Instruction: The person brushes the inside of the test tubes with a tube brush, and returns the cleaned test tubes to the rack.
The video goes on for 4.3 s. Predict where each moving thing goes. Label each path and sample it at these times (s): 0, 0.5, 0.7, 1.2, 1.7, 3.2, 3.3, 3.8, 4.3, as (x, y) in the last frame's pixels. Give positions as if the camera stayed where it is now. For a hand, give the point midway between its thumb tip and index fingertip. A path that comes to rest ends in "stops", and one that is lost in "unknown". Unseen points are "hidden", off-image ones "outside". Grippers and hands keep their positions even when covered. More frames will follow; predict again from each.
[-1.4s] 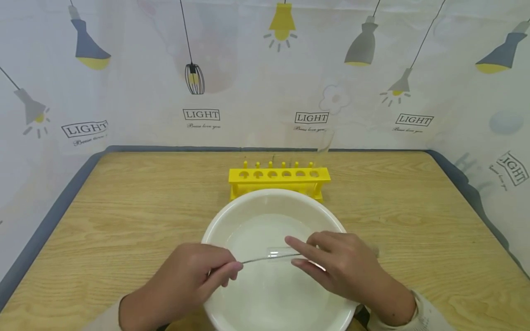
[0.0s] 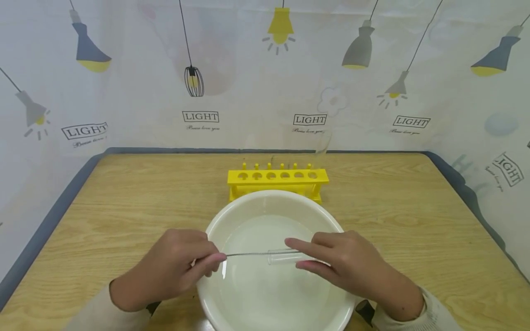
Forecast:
wire test tube brush: (272, 253) (266, 244) (263, 241) (258, 238) (256, 238) (249, 229) (249, 230) (254, 230) (254, 233)
clear glass test tube: (305, 256) (307, 247) (308, 244) (310, 243) (311, 246) (311, 239) stops
left hand: (222, 261) (213, 252) (209, 246) (209, 238) (209, 233) (195, 226) (196, 227) (199, 230) (201, 231)
right hand: (292, 251) (296, 241) (297, 239) (299, 239) (300, 242) (299, 233) stops

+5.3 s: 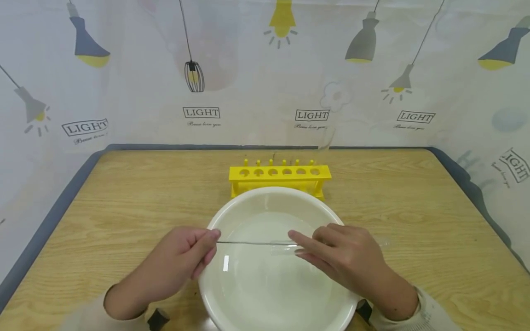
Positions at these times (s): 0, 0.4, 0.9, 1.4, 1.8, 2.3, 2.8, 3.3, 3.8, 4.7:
wire test tube brush: (267, 244) (275, 250) (283, 255) (284, 260) (280, 259) (275, 254) (268, 245) (261, 238) (258, 235) (256, 238)
clear glass test tube: (308, 246) (305, 252) (303, 254) (305, 259) (306, 262) (308, 257) (311, 250) (313, 242) stops
left hand: (218, 245) (226, 257) (237, 267) (238, 270) (231, 267) (225, 261) (212, 249) (205, 242) (204, 239) (200, 240)
right hand: (293, 241) (290, 244) (287, 249) (289, 256) (292, 256) (295, 253) (298, 244) (302, 235) (302, 236) (304, 239)

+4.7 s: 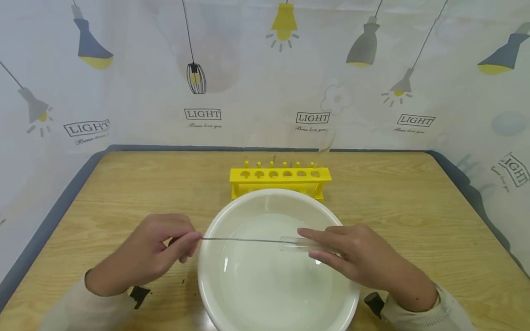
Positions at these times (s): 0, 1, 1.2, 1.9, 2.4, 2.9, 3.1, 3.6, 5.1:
wire test tube brush: (257, 240) (247, 231) (247, 230) (243, 227) (241, 222) (237, 221) (235, 221) (232, 218) (236, 239)
clear glass test tube: (316, 245) (316, 238) (317, 238) (319, 234) (322, 231) (326, 230) (328, 229) (341, 226) (317, 163)
left hand: (201, 241) (183, 231) (184, 229) (179, 223) (177, 220) (168, 221) (164, 220) (160, 219) (189, 218)
right hand: (304, 241) (303, 235) (305, 232) (305, 229) (309, 226) (313, 225) (314, 224) (319, 221) (314, 171)

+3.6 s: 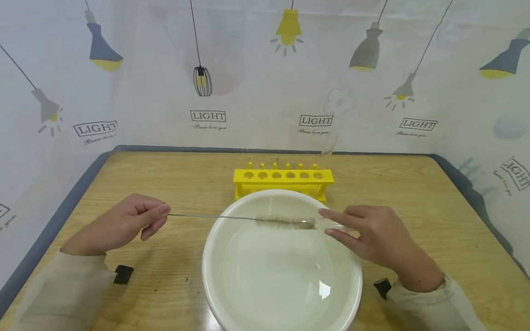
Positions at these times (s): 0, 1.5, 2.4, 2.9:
wire test tube brush: (236, 218) (240, 238) (246, 245) (249, 246)
clear glass test tube: (344, 226) (320, 164) (306, 142) (301, 148)
left hand: (166, 217) (194, 217) (201, 225) (204, 227)
right hand: (322, 222) (318, 172) (301, 150) (295, 151)

